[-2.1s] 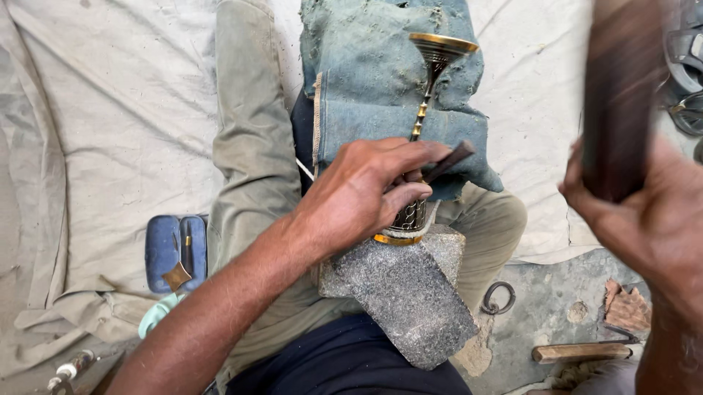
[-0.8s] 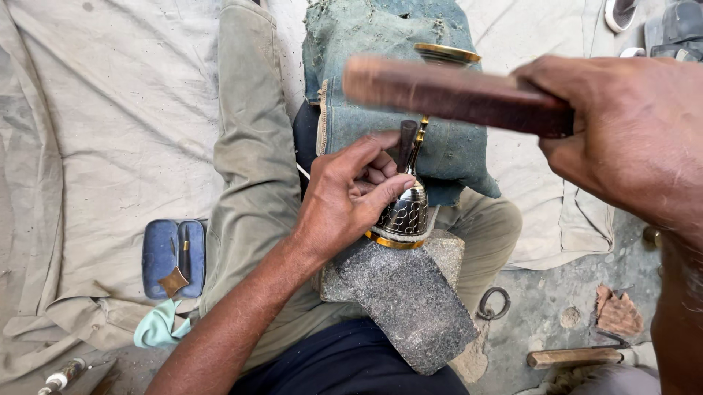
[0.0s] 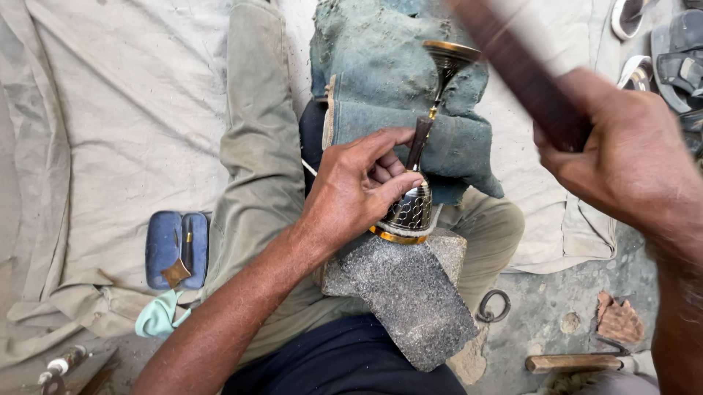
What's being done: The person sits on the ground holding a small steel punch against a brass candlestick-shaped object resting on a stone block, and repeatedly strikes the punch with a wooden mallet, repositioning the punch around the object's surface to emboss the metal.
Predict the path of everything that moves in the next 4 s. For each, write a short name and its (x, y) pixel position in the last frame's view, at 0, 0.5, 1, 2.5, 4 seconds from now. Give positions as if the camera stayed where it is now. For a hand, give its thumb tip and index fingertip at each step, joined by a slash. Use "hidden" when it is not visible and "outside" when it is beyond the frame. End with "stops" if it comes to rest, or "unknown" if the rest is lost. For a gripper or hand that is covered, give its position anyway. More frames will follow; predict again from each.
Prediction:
small steel punch: (417, 146) (420, 157) (433, 169) (460, 226) (411, 167)
dark wooden mallet stick: (525, 75) (480, 126) (557, 140) (574, 266) (474, 275)
left hand: (415, 183)/(412, 134) (418, 194)/(417, 144) (423, 202)/(433, 156) (431, 241)/(472, 213) (404, 200)/(415, 160)
right hand: (554, 147)/(544, 112) (545, 150)/(542, 125) (557, 187)/(566, 161) (512, 294)/(535, 281) (443, 274)/(449, 254)

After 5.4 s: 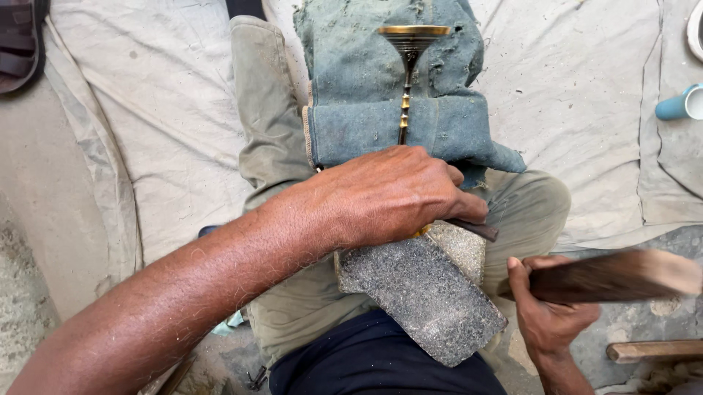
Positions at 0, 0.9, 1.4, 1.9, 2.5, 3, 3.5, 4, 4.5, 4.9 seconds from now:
small steel punch: (470, 226) (414, 166) (407, 165) (444, 172) (468, 208) (391, 167) (379, 167) (378, 179) (393, 191) (428, 168)
dark wooden mallet stick: (599, 279) (654, 190) (608, 85) (594, 144) (544, 237) (602, 202) (526, 81) (456, 114) (462, 161) (561, 113)
left hand: (438, 209)/(487, 222) (414, 199)/(415, 149) (415, 198)/(409, 147) (431, 203)/(444, 158) (434, 215)/(470, 198) (402, 196)/(395, 153) (402, 191)/(380, 161) (404, 195)/(379, 173) (411, 199)/(386, 174) (425, 199)/(418, 160)
right hand: (515, 257)/(534, 261) (565, 218)/(576, 213) (565, 166)/(596, 131) (578, 204)/(594, 193) (524, 252)/(540, 252) (540, 239)/(555, 219) (581, 151)/(580, 87) (545, 157)/(520, 85) (553, 176)/(560, 134) (597, 182)/(616, 154)

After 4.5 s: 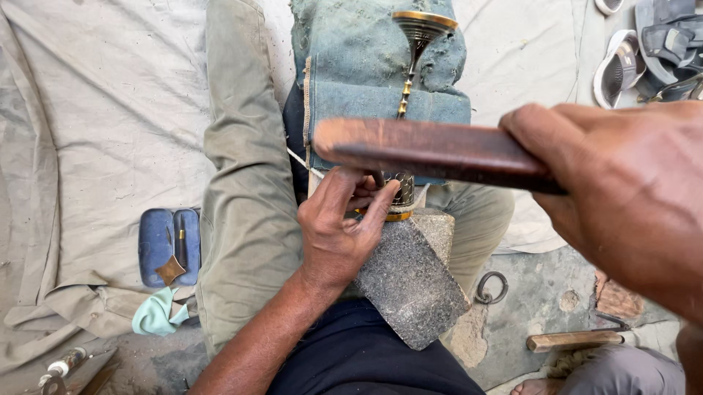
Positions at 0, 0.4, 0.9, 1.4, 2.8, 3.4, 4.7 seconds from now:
small steel punch: (378, 178) (415, 156) (443, 181) (445, 211) (407, 158) (370, 165) (397, 133)
dark wooden mallet stick: (445, 154) (520, 125) (513, 200) (521, 254) (627, 111) (461, 138) (560, 181)
left hand: (394, 187)/(373, 160) (409, 186)/(407, 148) (420, 202)/(442, 169) (421, 210)/(450, 200) (404, 189)/(406, 144) (388, 185)/(370, 156) (398, 167)/(399, 122)
right hand: (522, 171)/(530, 136) (544, 186)/(559, 163) (514, 239)/(526, 233) (489, 255)/(505, 250) (541, 178)/(552, 134) (535, 150)/(522, 87) (487, 238)/(504, 197)

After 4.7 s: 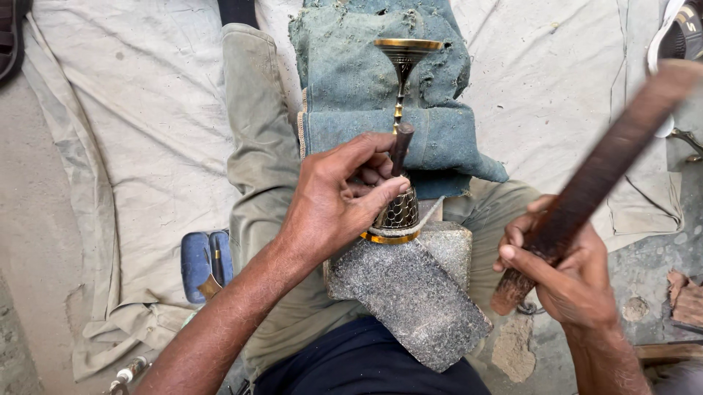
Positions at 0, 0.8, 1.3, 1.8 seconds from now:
small steel punch: (400, 151) (460, 187) (459, 219) (452, 183)
dark wooden mallet stick: (593, 187) (549, 235) (552, 277) (608, 249)
left hand: (404, 186)/(401, 140) (432, 204)/(472, 178) (440, 205)/(476, 210) (425, 204)/(459, 170)
right hand: (512, 252)/(529, 206) (492, 263)/(506, 256) (497, 253)/(511, 258) (535, 242)/(551, 238)

